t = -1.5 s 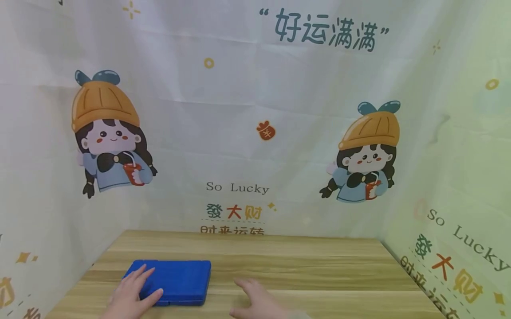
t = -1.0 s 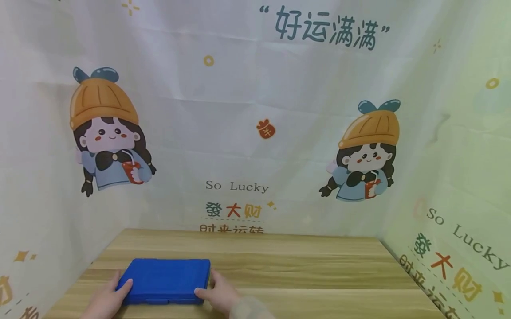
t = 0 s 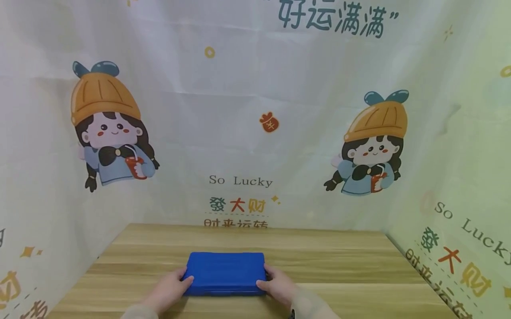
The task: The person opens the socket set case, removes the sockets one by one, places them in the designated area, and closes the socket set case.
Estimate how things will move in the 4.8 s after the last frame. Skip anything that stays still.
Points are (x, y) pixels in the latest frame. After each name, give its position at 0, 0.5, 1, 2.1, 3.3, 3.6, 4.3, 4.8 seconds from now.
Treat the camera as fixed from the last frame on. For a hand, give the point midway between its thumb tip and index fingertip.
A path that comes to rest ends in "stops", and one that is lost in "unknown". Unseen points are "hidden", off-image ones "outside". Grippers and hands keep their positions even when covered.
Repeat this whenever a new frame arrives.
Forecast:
blue plastic socket set case: (225, 273) (244, 271) (245, 271) (254, 272) stops
left hand: (190, 263) (209, 262) (228, 271) (238, 273) (237, 271) unknown
right hand: (254, 265) (271, 264) (257, 271) (250, 276) (249, 281) (250, 276) (248, 281) (247, 285)

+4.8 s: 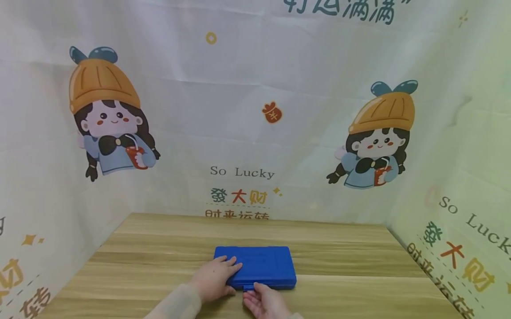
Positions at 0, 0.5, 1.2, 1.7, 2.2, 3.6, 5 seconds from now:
blue plastic socket set case: (254, 267) (256, 268) (255, 267) (253, 267) (253, 267) (255, 273) (249, 279)
left hand: (235, 270) (234, 266) (233, 259) (234, 256) (233, 261) unknown
right hand: (247, 276) (248, 271) (256, 288) (272, 256) (274, 257) (278, 228) (278, 234)

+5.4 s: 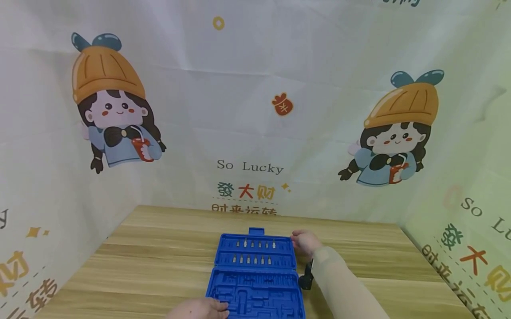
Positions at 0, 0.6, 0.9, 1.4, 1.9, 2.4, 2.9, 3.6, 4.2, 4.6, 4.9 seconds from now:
right hand: (286, 230) (285, 232) (275, 242) (270, 302) (270, 308) (262, 244) (268, 238) stops

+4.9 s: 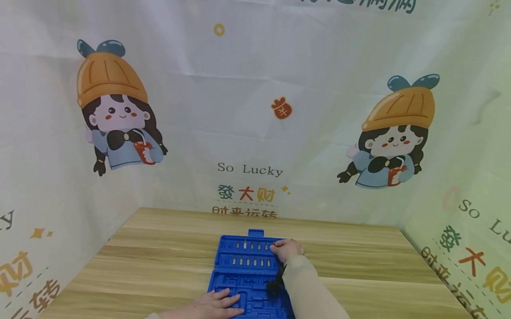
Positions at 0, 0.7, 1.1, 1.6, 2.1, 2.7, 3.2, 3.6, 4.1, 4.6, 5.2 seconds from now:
small metal bit socket: (273, 245) (285, 236) (301, 240) (303, 251) stops
right hand: (266, 240) (275, 231) (292, 235) (295, 245) (295, 246) (295, 244) (271, 232) (260, 240) stops

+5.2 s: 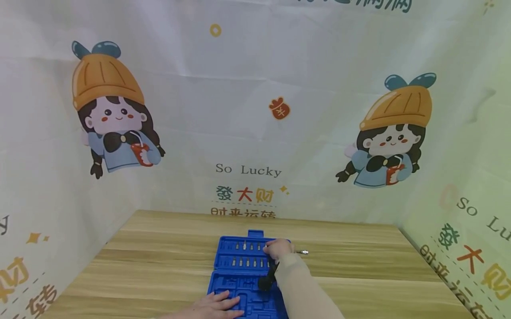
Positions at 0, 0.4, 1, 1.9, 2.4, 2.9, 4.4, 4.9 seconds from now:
small metal bit socket: (266, 246) (265, 246) (268, 240) (300, 242) (304, 256) stops
right hand: (258, 241) (258, 240) (259, 236) (291, 238) (296, 250) (296, 251) (255, 235) (252, 241)

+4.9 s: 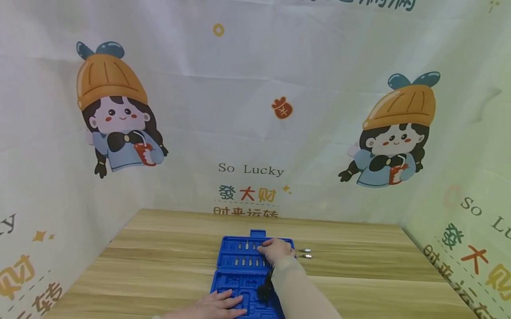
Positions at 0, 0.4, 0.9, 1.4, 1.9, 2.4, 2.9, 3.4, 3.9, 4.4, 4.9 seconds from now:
small metal bit socket: (261, 246) (261, 246) (261, 246) (261, 244) (262, 241) (278, 234) (298, 244) (310, 258) (308, 259) (307, 259) hidden
right hand: (254, 241) (254, 241) (254, 240) (255, 238) (256, 235) (268, 232) (291, 241) (301, 252) (301, 253) (301, 250) (279, 233)

